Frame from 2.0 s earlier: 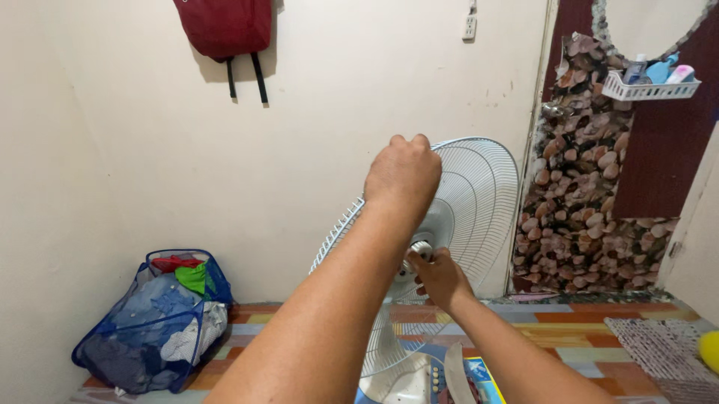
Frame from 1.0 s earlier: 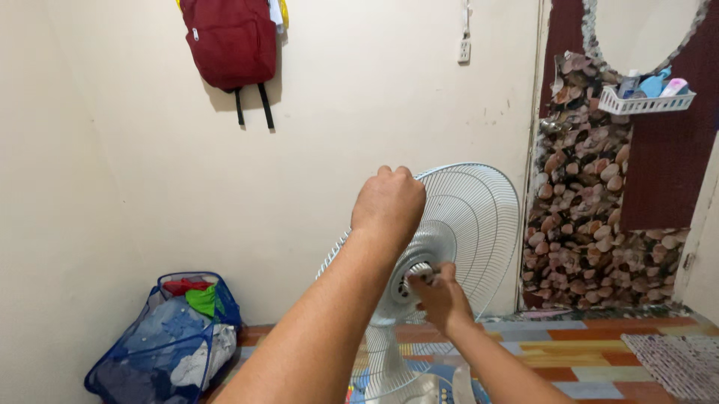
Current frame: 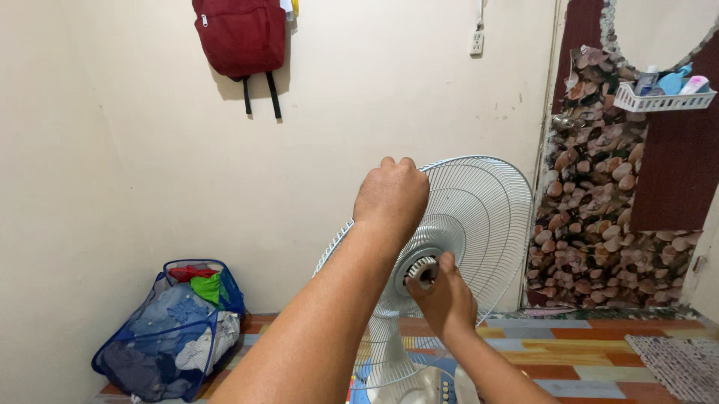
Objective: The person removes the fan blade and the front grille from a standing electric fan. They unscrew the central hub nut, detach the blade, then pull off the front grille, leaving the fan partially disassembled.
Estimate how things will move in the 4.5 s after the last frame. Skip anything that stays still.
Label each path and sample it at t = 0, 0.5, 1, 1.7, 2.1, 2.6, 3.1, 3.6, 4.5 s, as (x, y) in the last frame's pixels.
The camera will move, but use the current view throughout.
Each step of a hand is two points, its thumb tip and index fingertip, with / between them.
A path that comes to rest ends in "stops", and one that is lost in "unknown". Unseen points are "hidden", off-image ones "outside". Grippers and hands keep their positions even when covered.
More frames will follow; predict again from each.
right hand: (407, 276)/(438, 263) (415, 261)/(414, 283) (409, 282)/(435, 265) (408, 268)/(426, 276) (410, 282)/(438, 269) (412, 263)/(424, 281) (408, 278)/(436, 267) (414, 262)/(426, 279) (406, 268)/(438, 265)

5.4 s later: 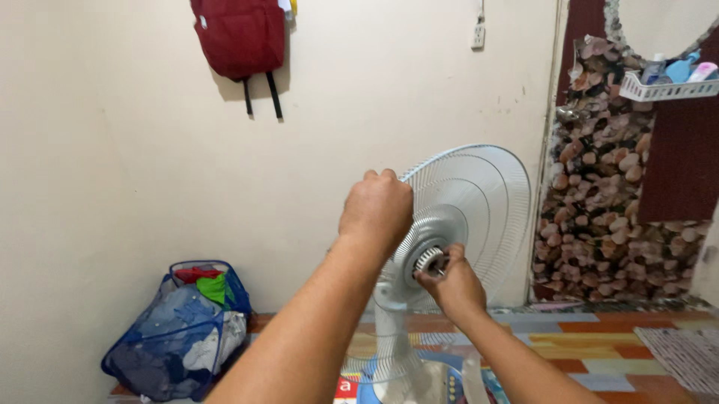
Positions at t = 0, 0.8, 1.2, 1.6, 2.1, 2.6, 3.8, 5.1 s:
left hand: (394, 205)/(391, 205) (395, 206)/(393, 212) (407, 192)/(431, 183) (409, 196)/(429, 196) (413, 196)/(423, 203) (414, 199)/(423, 205) (416, 197)/(419, 205) (411, 201)/(415, 208)
right hand: (418, 276)/(448, 255) (415, 272)/(440, 265) (413, 278)/(439, 264) (417, 264)/(432, 276) (413, 270)/(433, 273) (412, 274)/(441, 277) (418, 263)/(432, 279) (418, 264)/(432, 278)

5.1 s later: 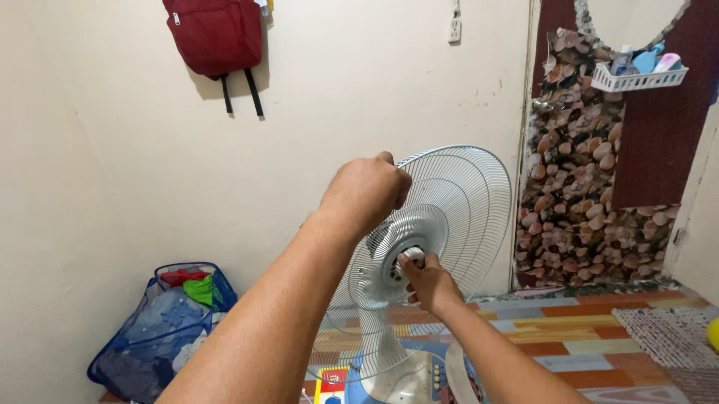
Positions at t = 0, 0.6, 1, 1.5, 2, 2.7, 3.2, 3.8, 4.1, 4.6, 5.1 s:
right hand: (400, 258)/(415, 272) (392, 270)/(423, 256) (405, 253)/(411, 274) (394, 265)/(419, 264) (404, 254)/(412, 273) (393, 265)/(422, 260) (406, 252)/(415, 270) (394, 260)/(421, 259) (401, 254)/(416, 272) (402, 255)/(417, 262) (398, 258)/(426, 259)

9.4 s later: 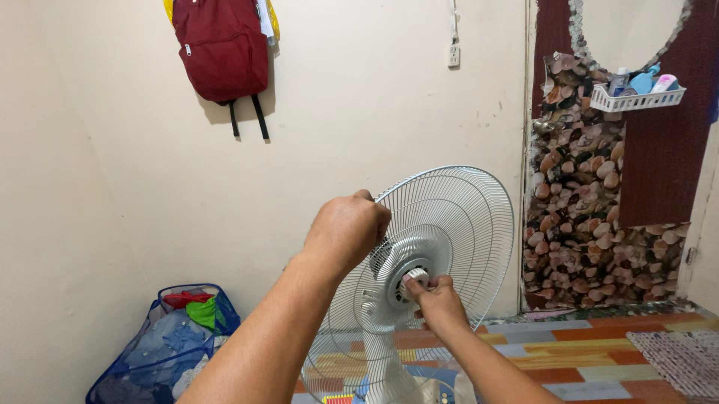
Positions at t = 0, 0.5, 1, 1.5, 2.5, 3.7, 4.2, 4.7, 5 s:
right hand: (405, 279)/(429, 286) (404, 279)/(417, 294) (401, 295)/(432, 283) (408, 275)/(418, 292) (406, 279)/(424, 287) (403, 290)/(428, 286) (404, 283)/(427, 292) (403, 286)/(426, 289) (402, 293)/(430, 284)

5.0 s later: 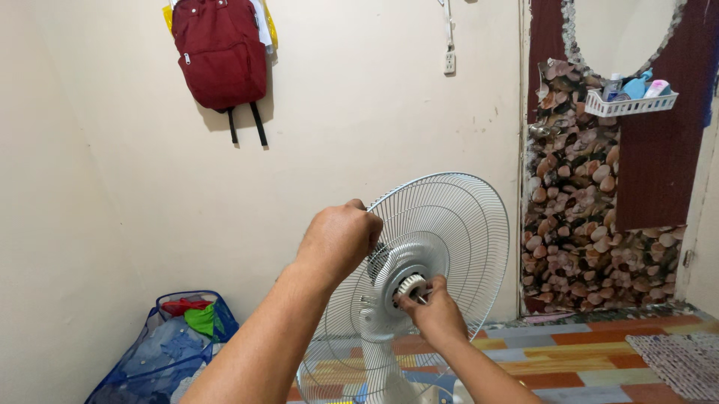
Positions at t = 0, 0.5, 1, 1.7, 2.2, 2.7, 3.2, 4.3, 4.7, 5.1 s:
right hand: (399, 298)/(427, 289) (405, 283)/(418, 298) (399, 294)/(430, 287) (404, 284)/(417, 303) (402, 287)/(419, 296) (411, 279)/(418, 298) (405, 284)/(422, 291) (402, 289)/(424, 293) (409, 284)/(424, 294) (406, 283)/(420, 292)

